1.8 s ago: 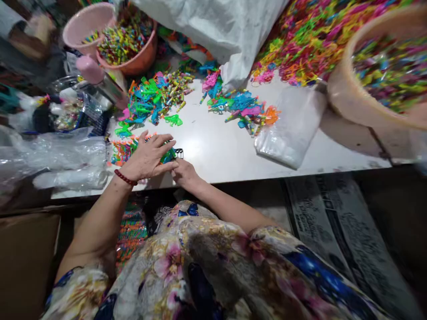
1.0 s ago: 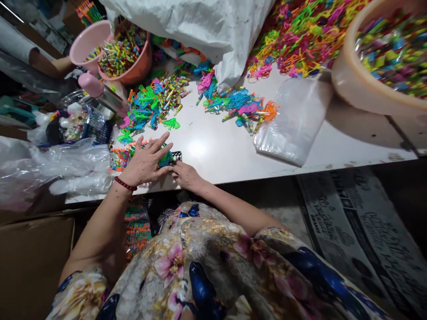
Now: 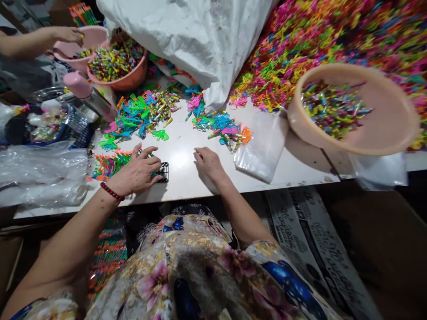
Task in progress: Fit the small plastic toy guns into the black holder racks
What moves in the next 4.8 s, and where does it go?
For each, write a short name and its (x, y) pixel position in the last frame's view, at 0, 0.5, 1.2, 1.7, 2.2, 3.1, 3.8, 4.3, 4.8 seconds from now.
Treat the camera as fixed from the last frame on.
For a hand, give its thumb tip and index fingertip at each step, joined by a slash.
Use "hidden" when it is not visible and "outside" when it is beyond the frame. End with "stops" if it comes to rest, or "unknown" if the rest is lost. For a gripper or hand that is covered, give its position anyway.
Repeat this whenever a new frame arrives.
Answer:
black holder rack filled with toy guns: (128, 166) (128, 166) (127, 166) (127, 167) (129, 165) (126, 171) (122, 171) (119, 172) (118, 172)
blue toy gun: (228, 132) (212, 132) (175, 157) (160, 174) (160, 169) hidden hidden hidden hidden
pink and blue toy guns: (231, 131) (231, 131) (231, 131) (231, 131) (231, 131) (211, 133) (159, 161) (156, 169) (155, 172)
left hand: (161, 175)/(160, 173) (164, 176)/(159, 173) (163, 173)/(162, 168) (158, 166)/(162, 169) (162, 174)/(164, 168) (163, 173)/(166, 156) (152, 178)/(158, 154) (151, 177)/(157, 151) (152, 178)/(158, 158)
right hand: (196, 153)/(191, 150) (213, 140)/(213, 140) (168, 171)/(170, 170) (160, 181)/(158, 181) (159, 181)/(156, 181) (216, 144)/(214, 144) (162, 168)/(157, 166) (158, 172)/(153, 171) (158, 173)/(153, 173)

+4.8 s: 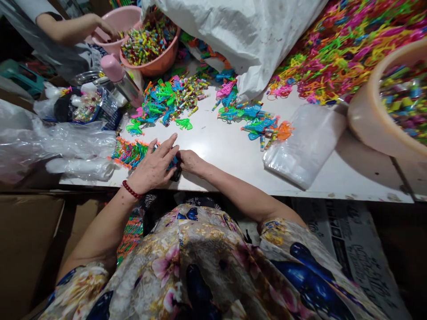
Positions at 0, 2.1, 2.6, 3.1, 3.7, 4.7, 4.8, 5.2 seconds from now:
black holder rack filled with toy guns: (143, 156) (141, 156) (143, 156) (137, 160) (136, 158) (135, 155) stops
teal toy gun: hidden (248, 125) (248, 125) (264, 124) (180, 166) (153, 175) stops
left hand: (173, 167)/(181, 147) (176, 165)/(183, 143) (173, 168)/(184, 153) (171, 158)/(171, 158) (169, 162)/(172, 160) (170, 159)/(171, 167) stops

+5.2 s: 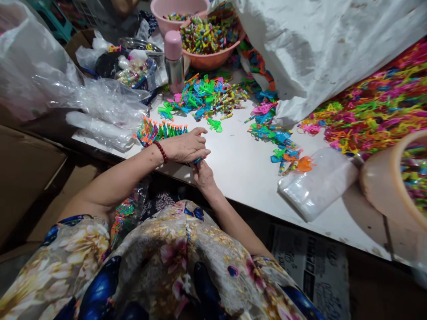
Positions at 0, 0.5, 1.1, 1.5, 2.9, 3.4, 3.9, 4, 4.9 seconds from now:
black holder rack filled with toy guns: (169, 136) (168, 136) (172, 138) (174, 141) (181, 139) (177, 139) (172, 139) (174, 138) (173, 135)
green and blue toy guns: (279, 156) (279, 156) (284, 158) (243, 154) (201, 153) (197, 156) hidden hidden hidden
orange and blue toy guns: (292, 156) (292, 156) (292, 156) (292, 156) (292, 156) (292, 156) (286, 155) (284, 155) (198, 168)
left hand: (209, 153)/(202, 160) (204, 160)/(199, 160) (197, 161)/(204, 161) (205, 158)/(214, 144) (204, 157)/(223, 139) (204, 159)/(212, 153) (207, 158)/(205, 154) (208, 161)/(207, 153) (211, 152)/(204, 156)
right hand: (192, 166)/(189, 162) (188, 166)/(185, 163) (281, 168)/(281, 167) (246, 164)/(244, 160) (198, 158)/(196, 156) (192, 156)/(191, 154) unknown

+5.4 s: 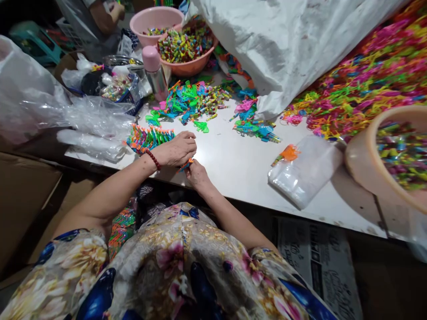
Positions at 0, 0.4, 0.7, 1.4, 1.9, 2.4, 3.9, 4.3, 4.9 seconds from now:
black holder rack filled with toy guns: (157, 141) (160, 141) (162, 141) (162, 141) (161, 140) (162, 141) stops
orange and blue toy guns: (187, 164) (190, 163) (192, 162) (198, 163) (193, 162) (194, 162) (197, 157) hidden hidden
left hand: (195, 152)/(191, 158) (196, 151)/(191, 158) (197, 151)/(192, 157) (199, 151)/(194, 157) (199, 150)/(193, 158) (200, 151)/(194, 158) (198, 159)/(195, 155) (199, 159)/(193, 158) (188, 163)/(193, 158)
right hand: (187, 168)/(183, 167) (185, 167)/(180, 167) (185, 166)/(182, 167) (186, 169)/(183, 166) (184, 167)/(181, 163) (184, 169)/(179, 163) (181, 165)/(180, 166) (198, 164)/(197, 163) (269, 154)/(273, 153)

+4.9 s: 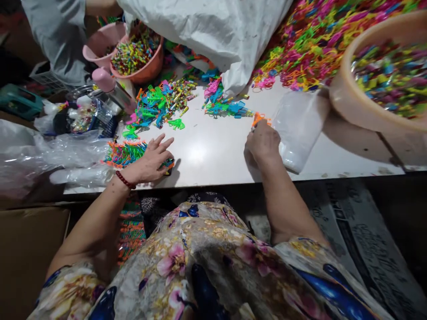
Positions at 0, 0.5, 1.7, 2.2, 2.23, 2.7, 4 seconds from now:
orange toy gun: (259, 120) (197, 142) (184, 142) (178, 149) (177, 149) (175, 155) (170, 158)
left hand: (169, 166)/(172, 159) (173, 162)/(176, 146) (172, 162)/(176, 141) (171, 162)/(174, 135) (171, 163)/(174, 135) (171, 163)/(175, 135) (163, 170)/(155, 146)
right hand: (247, 129)/(253, 126) (197, 157)/(197, 156) (180, 154)/(178, 150) (177, 159)/(169, 156) (176, 159)/(169, 157) (174, 161)/(172, 161) (175, 164)/(173, 159)

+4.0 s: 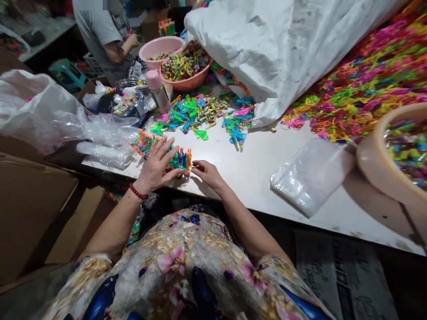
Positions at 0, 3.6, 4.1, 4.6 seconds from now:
black holder rack filled with toy guns: (162, 155) (167, 157) (171, 154) (171, 155)
left hand: (182, 170)/(184, 147) (138, 138)/(150, 131) (146, 132)/(162, 128) (137, 138)/(148, 132)

